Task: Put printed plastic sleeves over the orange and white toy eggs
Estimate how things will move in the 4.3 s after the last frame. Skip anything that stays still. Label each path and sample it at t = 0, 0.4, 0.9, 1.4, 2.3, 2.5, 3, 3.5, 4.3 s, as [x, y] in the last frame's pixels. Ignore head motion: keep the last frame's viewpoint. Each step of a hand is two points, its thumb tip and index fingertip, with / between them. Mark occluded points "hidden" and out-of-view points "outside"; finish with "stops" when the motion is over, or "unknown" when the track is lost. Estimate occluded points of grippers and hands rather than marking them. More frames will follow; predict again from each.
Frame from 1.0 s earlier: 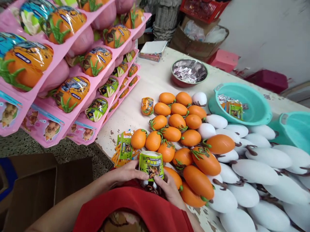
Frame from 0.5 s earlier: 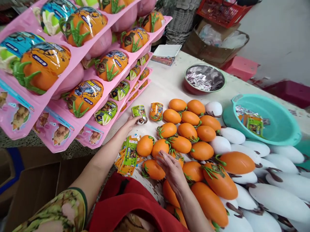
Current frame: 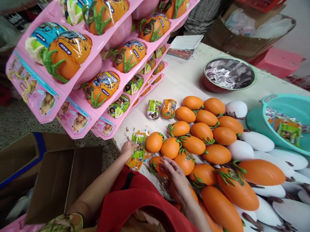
white toy egg: hidden hidden hidden outside [178, 178] [167, 177] [158, 188] [160, 191] [164, 139]
green printed sleeve: [139, 146] [139, 151] [158, 169] [175, 166] [171, 167] [164, 168] [159, 178] [164, 180] [165, 136]
left hand: [138, 145]/[134, 148] [138, 149]/[134, 150] [154, 161]/[150, 161] [171, 157]/[170, 151] [176, 162]/[177, 157] [171, 159]/[169, 159] [173, 175]/[170, 174] [160, 190]/[165, 175] [164, 145]/[160, 133]
right hand: [165, 161]/[163, 157] [150, 161]/[151, 154] [165, 163]/[165, 167] outside [197, 182]/[177, 172] [181, 177]/[167, 171] [171, 190]/[162, 179] [175, 198]/[163, 176] [174, 156]/[167, 150]

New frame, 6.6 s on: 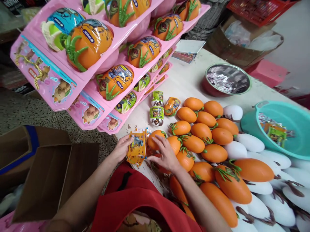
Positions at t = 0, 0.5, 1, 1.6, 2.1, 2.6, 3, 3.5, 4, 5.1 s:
orange toy egg: [155, 140] [153, 133] [152, 162] [153, 169] [153, 170] [188, 119] [186, 107] [185, 97] stops
orange printed sleeve: [137, 146] [134, 140] [148, 153] [154, 159] [155, 165] [190, 115] [188, 104] [185, 96] stops
orange printed sleeve: hidden hidden hidden hidden hidden [140, 138] [140, 138] [141, 141] [157, 142] [155, 126]
left hand: [136, 139]/[138, 137] [131, 138]/[133, 137] [152, 147]/[152, 149] [154, 167]/[157, 158] [151, 175]/[156, 165] [139, 138]/[136, 139] [136, 138]/[135, 137] [140, 138]/[140, 136] [156, 138]/[155, 142] [151, 123]/[152, 123]
right hand: [150, 155]/[150, 141] [153, 143]/[152, 127] [157, 162]/[149, 153] [161, 173]/[157, 157] [158, 180]/[153, 167] [187, 121]/[184, 121] unknown

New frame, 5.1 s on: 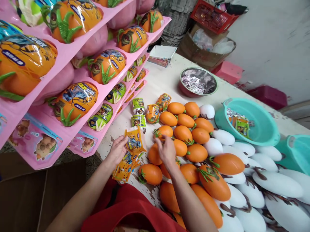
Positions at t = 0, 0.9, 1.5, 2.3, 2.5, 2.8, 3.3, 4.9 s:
orange toy egg: [165, 133] [154, 162] [146, 178] [151, 180] [160, 143] [155, 132] [160, 132] [160, 132]
orange printed sleeve: [134, 140] [140, 151] [145, 163] [151, 177] [161, 140] [154, 131] [159, 130] [159, 130]
orange printed sleeve: hidden hidden hidden hidden hidden [127, 159] [129, 159] [139, 154]
left hand: [129, 137]/[131, 137] [145, 145]/[147, 144] [141, 173]/[144, 165] [132, 176]/[134, 168] [128, 154]/[124, 153] [125, 151]/[123, 151] [131, 151]/[131, 152] [140, 151]/[138, 149]
right hand: [154, 139]/[160, 137] [160, 166]/[155, 158] [157, 185]/[147, 170] [154, 189]/[149, 176] [158, 150]/[158, 144] [155, 135]/[159, 130] [138, 157]/[140, 160] [145, 155]/[143, 157]

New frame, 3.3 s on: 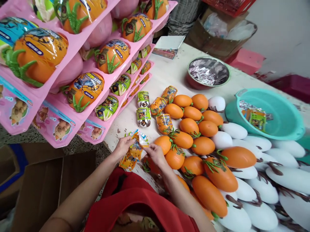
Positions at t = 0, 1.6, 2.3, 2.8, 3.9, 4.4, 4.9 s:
orange toy egg: [173, 111] [173, 111] [173, 111] [171, 108] [162, 155] [153, 160] [153, 162]
orange printed sleeve: [135, 149] [145, 145] [148, 145] [138, 137] [141, 135] [144, 146] [151, 148]
left hand: [137, 140]/[136, 141] [145, 140]/[143, 139] [147, 133]/[150, 134] [137, 129]/[138, 127] [146, 135]/[148, 132] [147, 144]/[148, 144] [146, 149]/[147, 142]
right hand: [143, 146]/[145, 149] [150, 144]/[148, 147] [151, 141]/[154, 144] [172, 112]/[170, 101] [171, 160]/[163, 153] [161, 165]/[154, 155] [164, 169]/[157, 153]

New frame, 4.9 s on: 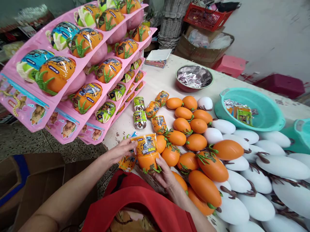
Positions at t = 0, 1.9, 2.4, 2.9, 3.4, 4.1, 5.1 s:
orange toy egg: [147, 156] hidden hidden [145, 172] [154, 171] [156, 176] [156, 178]
orange printed sleeve: [146, 146] [144, 141] [139, 153] [132, 154] [130, 159] [148, 162] [156, 175]
left hand: [139, 143]/[141, 139] [133, 145]/[135, 136] [129, 159]/[134, 148] [129, 154]/[126, 157] [135, 148]/[138, 147] [161, 158]/[158, 161] [154, 188]/[160, 172]

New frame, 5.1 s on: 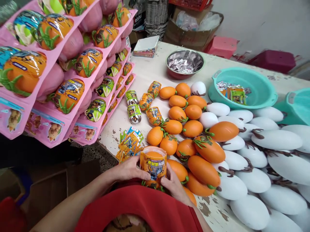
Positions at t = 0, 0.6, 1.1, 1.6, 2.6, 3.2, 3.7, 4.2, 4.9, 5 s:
orange toy egg: [154, 169] [169, 106] [162, 106] stops
orange printed sleeve: [154, 166] [168, 104] [162, 104] stops
orange toy egg: [168, 93] [168, 93] [168, 93] [168, 93] [172, 90] [150, 141] [147, 158] [149, 159] [165, 85] [165, 88]
orange printed sleeve: hidden [127, 147] [124, 144] [137, 131] [128, 118] [145, 131] [148, 146] [149, 160] [165, 84] [165, 87]
left hand: [151, 179]/[156, 162] [124, 138]/[122, 138] [121, 136]/[120, 138] unknown
right hand: [161, 180]/[154, 160] [163, 107]/[166, 107] [154, 112]/[162, 106] [141, 129]/[146, 134] [169, 89]/[173, 85] [155, 144]/[148, 133] [157, 158]/[149, 147] [152, 183]/[148, 160] [162, 87]/[169, 87] [163, 90]/[171, 89]

